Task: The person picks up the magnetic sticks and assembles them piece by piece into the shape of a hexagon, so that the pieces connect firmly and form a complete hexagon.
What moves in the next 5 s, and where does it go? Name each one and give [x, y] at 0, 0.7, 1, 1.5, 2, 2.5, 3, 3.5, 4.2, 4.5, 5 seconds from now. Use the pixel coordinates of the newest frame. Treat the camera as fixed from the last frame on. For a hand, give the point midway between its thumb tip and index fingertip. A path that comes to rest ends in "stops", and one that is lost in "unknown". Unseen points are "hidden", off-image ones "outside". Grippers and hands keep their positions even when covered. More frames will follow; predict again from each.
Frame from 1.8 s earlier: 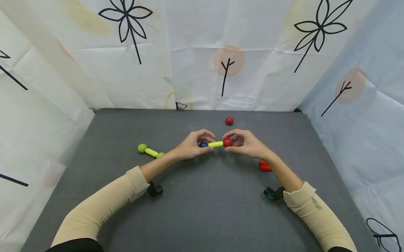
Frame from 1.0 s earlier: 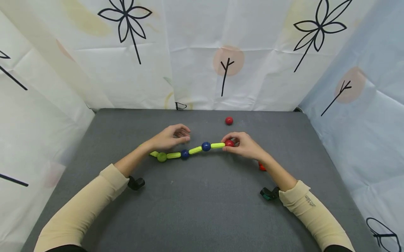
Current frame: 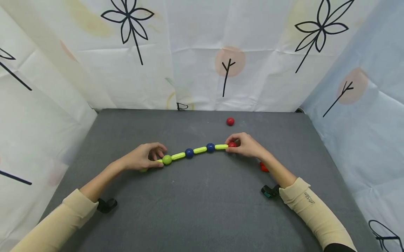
chain of yellow-green magnetic sticks and colored balls: [189, 153] [192, 153] [196, 157] [201, 155] stops
red magnetic stick: [261, 164] [261, 164] [261, 164] [261, 164] [261, 164] [261, 164] [261, 164] [270, 163] [250, 146] [244, 143] [242, 143]
left hand: [163, 159] [171, 157] [180, 167] [187, 171] [193, 149] [220, 141] [231, 144] [234, 145] [233, 141] stops
right hand: [226, 149] [225, 148] [225, 148] [225, 148] [226, 146] [235, 145] [257, 154] [269, 162] [250, 147] [244, 143] [244, 135]

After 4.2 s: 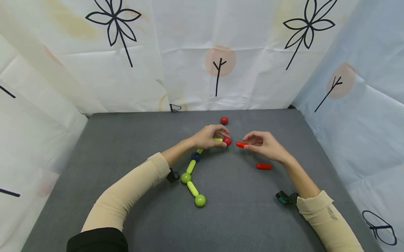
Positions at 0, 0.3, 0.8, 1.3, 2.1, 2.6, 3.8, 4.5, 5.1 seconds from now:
red magnetic stick: [242, 145] [236, 142] [235, 142] [235, 144] [234, 143] [233, 142] stops
red magnetic stick: [264, 167] [264, 167] [264, 167] [264, 167] [264, 167] [264, 167] [264, 167] [261, 166] [259, 160]
red magnetic ball: [224, 120] [224, 120] [224, 120] [224, 120] [234, 122] [245, 132] [242, 141] stops
left hand: [227, 140] [227, 140] [229, 140] [229, 141] [230, 140] [231, 139] [240, 142] stops
right hand: [244, 145] [238, 142] [237, 134] [228, 120] [231, 123] [243, 133] [244, 143] [259, 163] [257, 161]

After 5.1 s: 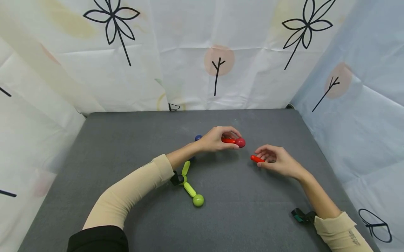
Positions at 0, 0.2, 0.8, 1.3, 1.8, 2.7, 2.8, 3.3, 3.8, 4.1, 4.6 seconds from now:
red magnetic stick: [230, 141] [230, 142] [230, 142] [230, 147] [227, 154] [220, 157] [220, 157] [216, 156] [209, 154] stops
red magnetic stick: [258, 160] [255, 155] [250, 152] [245, 159] [240, 167] [232, 178] [231, 178] [223, 179] [213, 176] stops
red magnetic ball: [241, 142] [241, 143] [240, 145] [238, 151] [234, 159] [227, 166] [227, 166] [222, 166] [213, 164] stops
left hand: [239, 144] [239, 145] [238, 145] [237, 148] [227, 148] [195, 191] [194, 193] [198, 192] [206, 185] [207, 183] [188, 141]
right hand: [256, 160] [253, 156] [249, 153] [245, 156] [235, 163] [227, 169] [226, 170] [220, 169] [212, 165] [212, 165] [208, 164]

